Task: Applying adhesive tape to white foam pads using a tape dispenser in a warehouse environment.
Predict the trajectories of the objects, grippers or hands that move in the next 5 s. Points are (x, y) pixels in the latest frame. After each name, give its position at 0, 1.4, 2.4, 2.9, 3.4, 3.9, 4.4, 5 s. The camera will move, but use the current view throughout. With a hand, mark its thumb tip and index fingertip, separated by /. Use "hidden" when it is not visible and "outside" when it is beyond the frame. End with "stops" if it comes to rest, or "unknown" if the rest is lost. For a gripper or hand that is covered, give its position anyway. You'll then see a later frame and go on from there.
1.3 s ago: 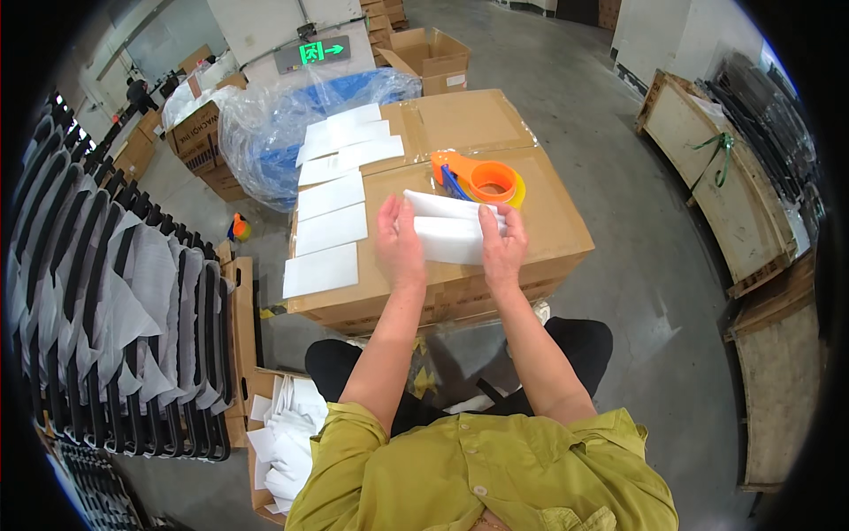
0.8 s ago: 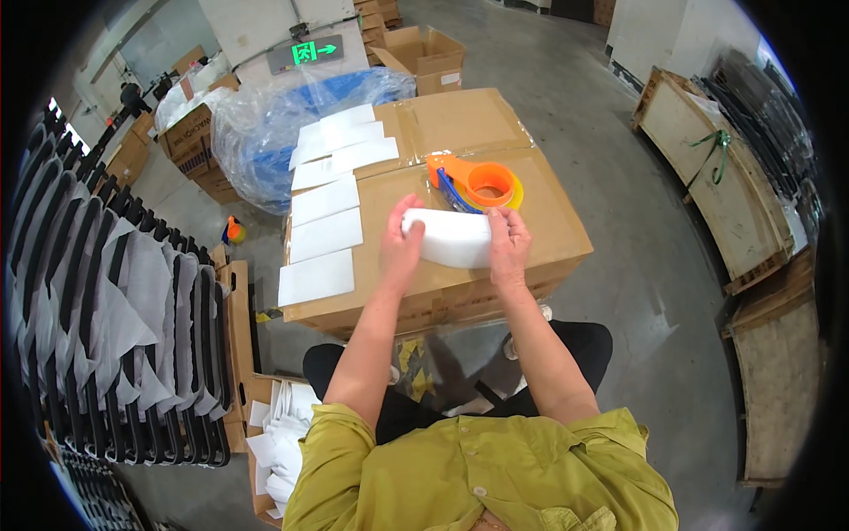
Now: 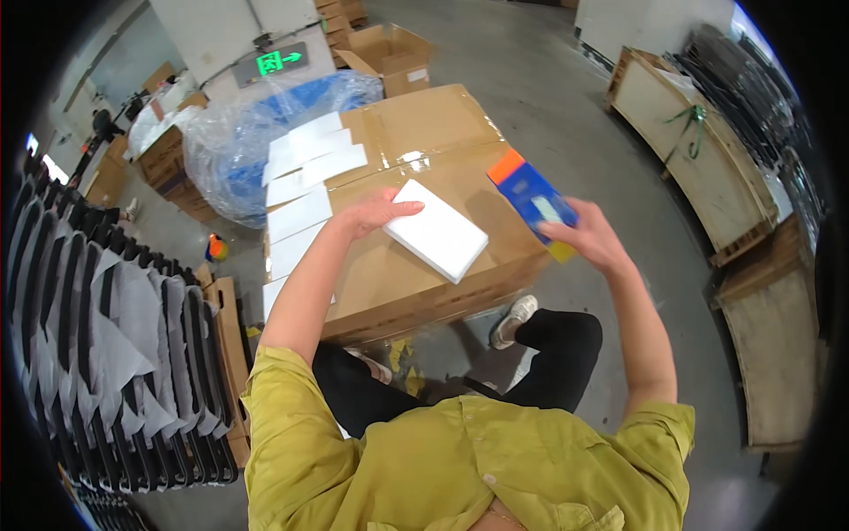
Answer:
blue and orange tape dispenser: (533, 202) (527, 359) (506, 318) (516, 299) (507, 299) (496, 338) (512, 355) (530, 353)
white foam pad: hidden hidden hidden hidden hidden (437, 261) (406, 243) (475, 250)
left hand: (424, 206)/(421, 205) (492, 288)/(499, 311) (467, 253)/(464, 256) (430, 193)/(422, 191) (395, 206)/(379, 194) (443, 269)/(446, 278) (423, 255)/(422, 246) (398, 267)/(408, 246)
right hand: (545, 221)/(543, 213) (557, 405)/(545, 377) (529, 356)/(526, 348) (539, 316)/(528, 316) (530, 307)/(515, 307) (522, 358)/(513, 352) (534, 392)/(532, 383) (553, 338)/(537, 341)

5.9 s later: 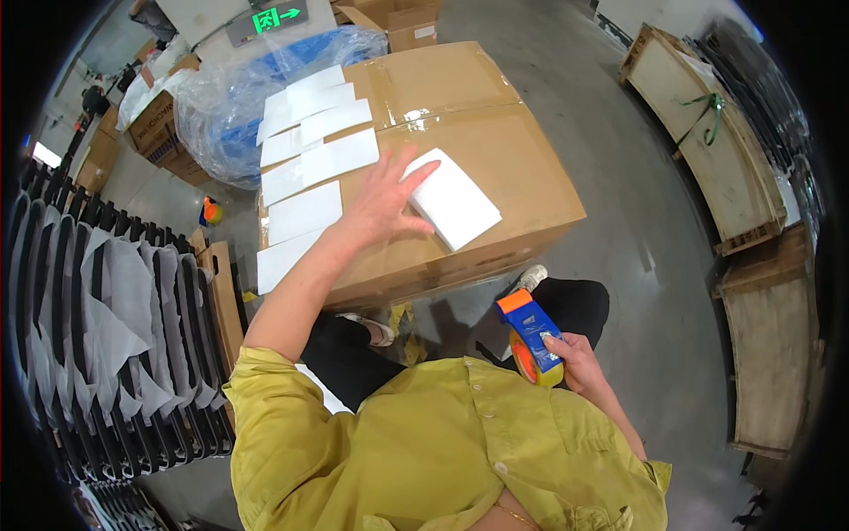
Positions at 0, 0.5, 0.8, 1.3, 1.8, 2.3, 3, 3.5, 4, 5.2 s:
blue and orange tape dispenser: (532, 337) (556, 334) (570, 327) (574, 320) (596, 302) (579, 252) (557, 274) (542, 315) (533, 333) (548, 334)
stack of white foam pads: (452, 199) (519, 194) (527, 191) stops
white foam pad: hidden hidden hidden hidden hidden hidden (495, 204) (469, 197) (485, 207) (472, 236)
left hand: (425, 210)/(430, 162) (487, 212)/(505, 171) (551, 255)/(541, 239) (552, 255)/(552, 266) (516, 190)/(512, 197) (497, 158)/(495, 158) (497, 208)/(497, 234) (481, 205)/(475, 200) (488, 221)/(485, 214) (422, 260)/(424, 217)
right hand: (548, 339)/(535, 344) (574, 344)/(557, 344) (585, 371)/(579, 354) (599, 370)/(589, 345) (621, 341)/(609, 326) (600, 264)/(583, 265) (580, 291)/(567, 288) (557, 356)/(552, 346) (553, 360)/(541, 354) (574, 326)/(556, 328)

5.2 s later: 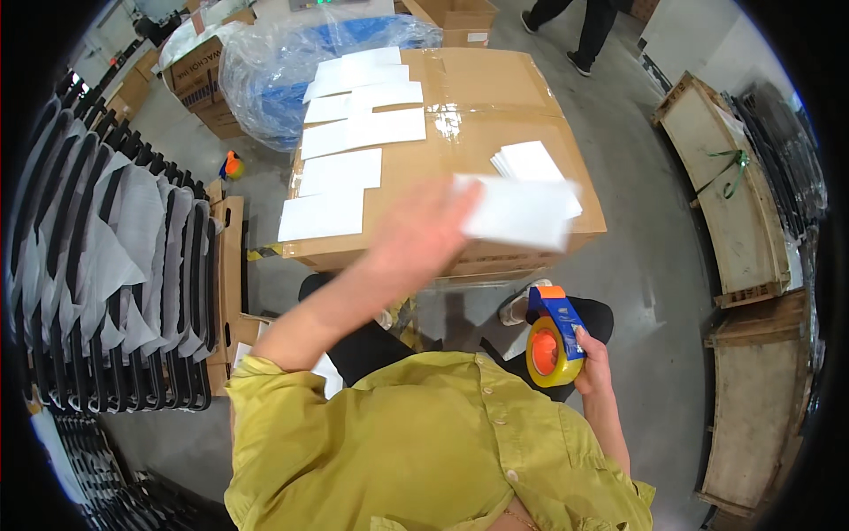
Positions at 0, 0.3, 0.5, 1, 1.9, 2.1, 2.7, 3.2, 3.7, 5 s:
blue and orange tape dispenser: (553, 335) (543, 336) (544, 338) (557, 344) (570, 330) (589, 320) (579, 317) (593, 300) (583, 254) (547, 293)
white foam pad: (515, 212) (397, 157) (398, 160) (388, 161) stops
left hand: (458, 231)/(470, 188) (383, 180)/(375, 150) (395, 181)/(374, 152) (501, 187)/(499, 167) (551, 221)/(548, 199) (573, 212)/(567, 203) (577, 237)/(573, 256) (548, 174)/(541, 183) (525, 147)/(517, 125) (572, 339)/(591, 331)
right hand: (580, 330)/(562, 331) (569, 331)/(552, 332) (566, 335)/(551, 338) (577, 350)/(562, 353) (590, 353)/(574, 347) (601, 364)/(591, 349) (592, 373)/(585, 346) (610, 340)/(599, 330) (602, 261)/(584, 262) (579, 318)/(557, 324)

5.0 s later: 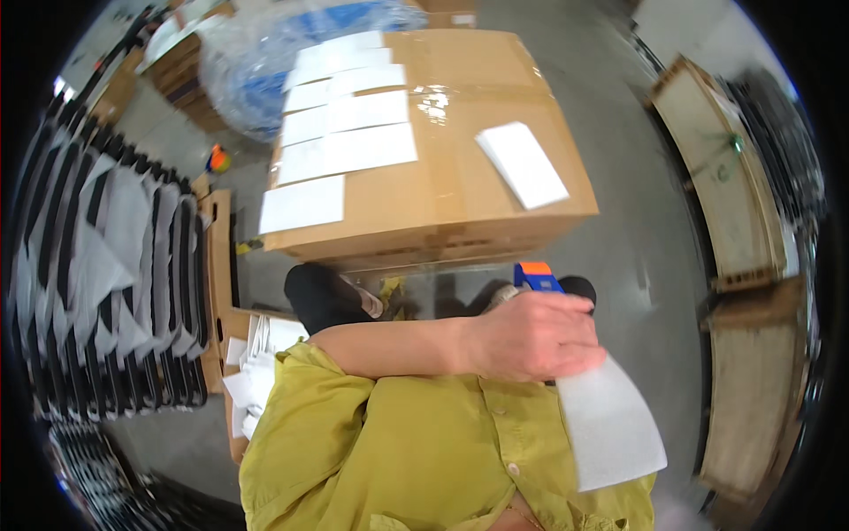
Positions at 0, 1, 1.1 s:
blue and orange tape dispenser: (536, 279) (503, 217) (494, 207)
white foam pad: (608, 422) (385, 196) (383, 198)
left hand: (562, 328)/(581, 320) (378, 207)/(354, 192) (377, 207)/(353, 192)
right hand: (570, 304)/(548, 310) (518, 263)/(528, 257) (506, 247)/(522, 241)

